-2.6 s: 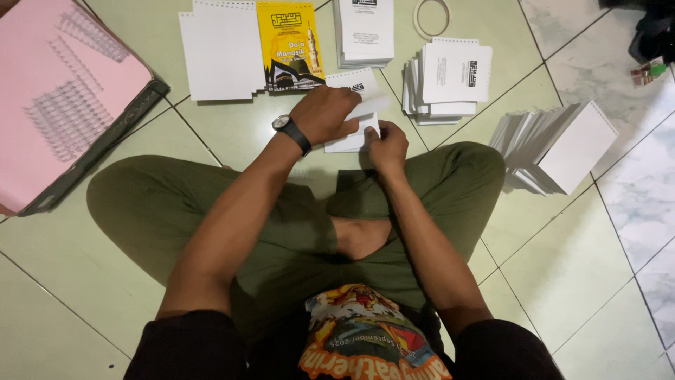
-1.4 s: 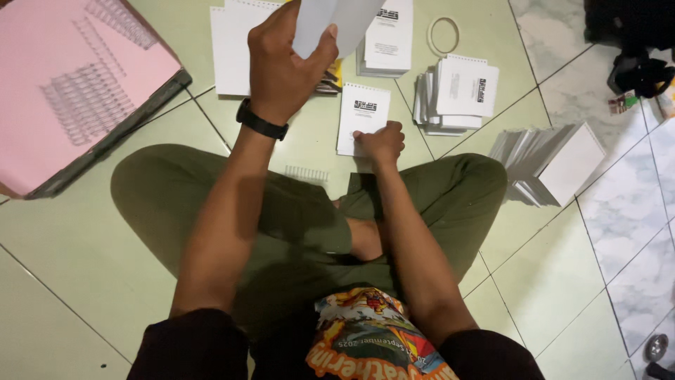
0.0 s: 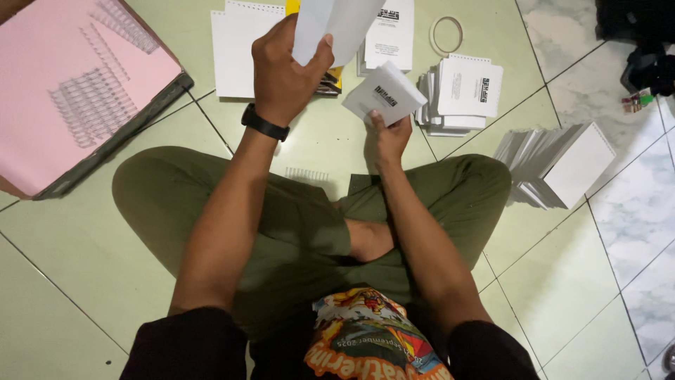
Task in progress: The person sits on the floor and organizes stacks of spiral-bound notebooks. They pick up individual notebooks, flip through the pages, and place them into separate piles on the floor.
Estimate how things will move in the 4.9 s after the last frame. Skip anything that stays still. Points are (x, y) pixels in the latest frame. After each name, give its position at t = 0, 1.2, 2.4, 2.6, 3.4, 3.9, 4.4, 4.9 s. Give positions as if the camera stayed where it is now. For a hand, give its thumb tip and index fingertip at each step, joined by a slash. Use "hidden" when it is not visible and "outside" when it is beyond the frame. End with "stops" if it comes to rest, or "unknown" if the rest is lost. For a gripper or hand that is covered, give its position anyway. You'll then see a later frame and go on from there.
white punched notebook with black logo: (335, 25) (358, 30) (412, 116) (416, 108) (390, 104) (383, 116) (377, 116) (376, 112)
white punched notebook with black logo: (385, 98) (493, 84) (479, 88) stops
left hand: (326, 36)/(314, 36) (340, 51)/(323, 62) (396, 155)/(411, 126) (410, 124)/(383, 56) (378, 115)/(373, 92) (383, 107)/(365, 96) (386, 138)/(381, 134) (376, 137)/(375, 135)
right hand: (373, 111)/(388, 102) (493, 99)/(491, 83) (422, 115)/(419, 109) (423, 114)/(437, 88) (396, 117)/(399, 109) (392, 119)/(394, 110) (388, 122)/(386, 121) (399, 109)/(388, 119)

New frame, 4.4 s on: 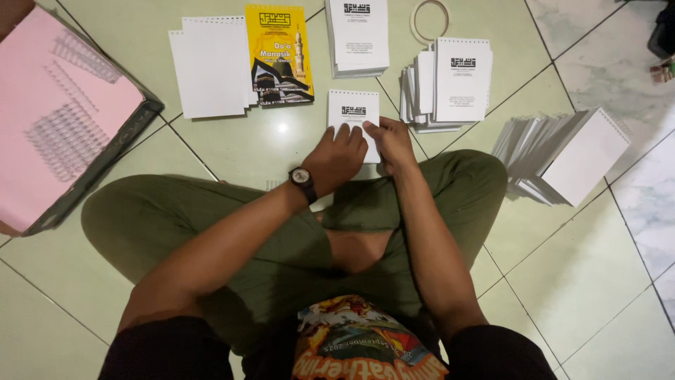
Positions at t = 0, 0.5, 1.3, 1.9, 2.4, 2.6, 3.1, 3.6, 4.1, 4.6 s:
left hand: (362, 146)/(356, 142) (352, 146)/(351, 143) (347, 123)/(349, 110) (352, 120)/(351, 114) (350, 114)/(348, 109) (348, 114)/(346, 109) (352, 120)/(350, 115) stops
right hand: (368, 124)/(368, 123) (376, 112)/(368, 122) (394, 112)/(370, 128) stops

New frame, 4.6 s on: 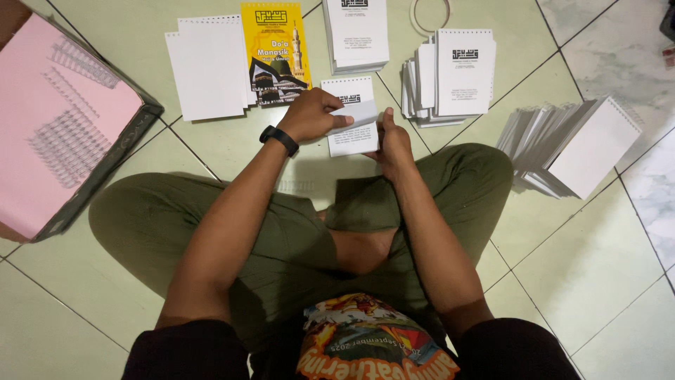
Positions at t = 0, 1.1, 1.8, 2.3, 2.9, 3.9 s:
right hand: (390, 107)/(370, 124) (390, 107)/(370, 125) (388, 107)/(369, 124) (389, 107)/(369, 123) (388, 107)/(370, 124) (375, 125)/(367, 124)

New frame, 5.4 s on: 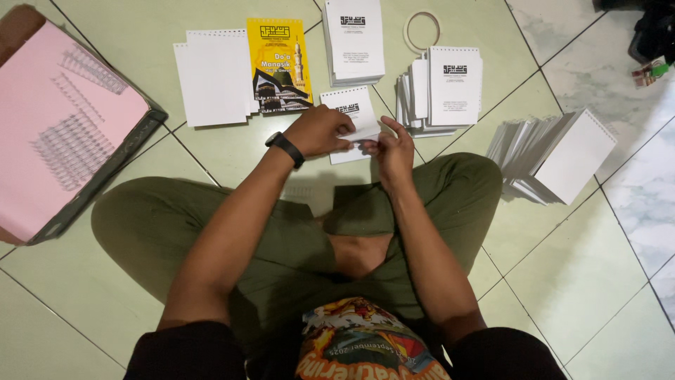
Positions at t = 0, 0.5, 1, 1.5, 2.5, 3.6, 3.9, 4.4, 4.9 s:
white punched notebook with black logo: (351, 116) (349, 115) (358, 106) (308, 63) (367, 133) (357, 121) (355, 121) (472, 71) (463, 79)
white punched notebook with black logo: (351, 152) (351, 148) (361, 142) (483, 84) (455, 81) (455, 81) (455, 81) hidden hidden
left hand: (350, 146)/(353, 133) (345, 136)/(347, 127) (338, 123)/(340, 110) (277, 83)/(272, 67) (356, 152)/(361, 146) (336, 123)/(340, 110) (338, 120)/(338, 107) (348, 114)/(343, 112) (346, 116)/(348, 100)
right hand: (380, 136)/(383, 119) (359, 140)/(365, 134) (376, 145)/(379, 138) (475, 109)/(484, 120) (436, 106)/(380, 116) (365, 133)/(370, 117) (360, 135)/(368, 124) (482, 76)/(493, 62) (482, 85)/(515, 67)

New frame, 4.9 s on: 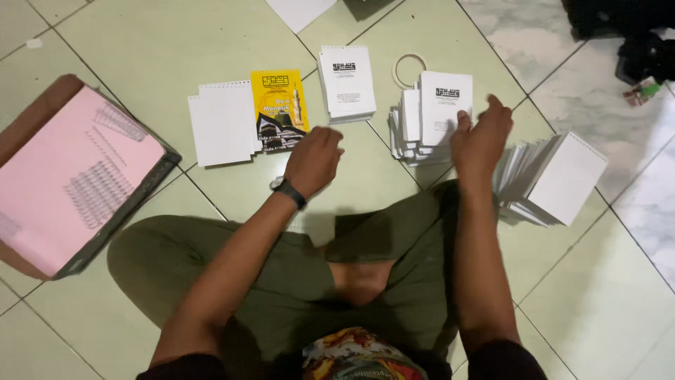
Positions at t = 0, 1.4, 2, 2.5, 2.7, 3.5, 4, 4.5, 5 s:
left hand: (338, 152)/(340, 137) (347, 64)/(341, 65) (351, 107)/(361, 79) (357, 114)/(352, 90) (358, 111)/(351, 86) (353, 99)/(348, 86) (355, 99)/(347, 86) (356, 97)/(345, 85) (358, 99)/(350, 82)
right hand: (462, 118)/(489, 101) (353, 145)/(348, 131) (357, 145)/(360, 137) (359, 142)/(359, 135) (359, 138)/(357, 132) stops

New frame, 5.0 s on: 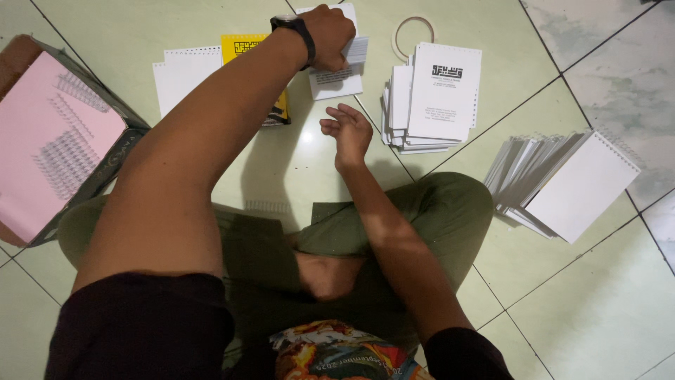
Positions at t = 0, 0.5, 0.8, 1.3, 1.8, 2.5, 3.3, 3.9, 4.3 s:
thick stack of white printed notebook pages: (335, 53) (335, 52) (333, 50) (330, 51) (319, 54) stops
left hand: (346, 68)/(339, 46) (345, 67)/(335, 47) (344, 68)/(336, 52) (341, 71)/(353, 36) (336, 65)/(345, 30) (341, 63)/(349, 26) stops
right hand: (336, 113)/(338, 107) (339, 111)/(347, 103) (343, 93)/(372, 74) (340, 84)/(362, 81) (339, 81)/(355, 75) (343, 76)/(360, 72) (340, 74)/(363, 63) (342, 72)/(350, 58) (352, 75)/(370, 62)

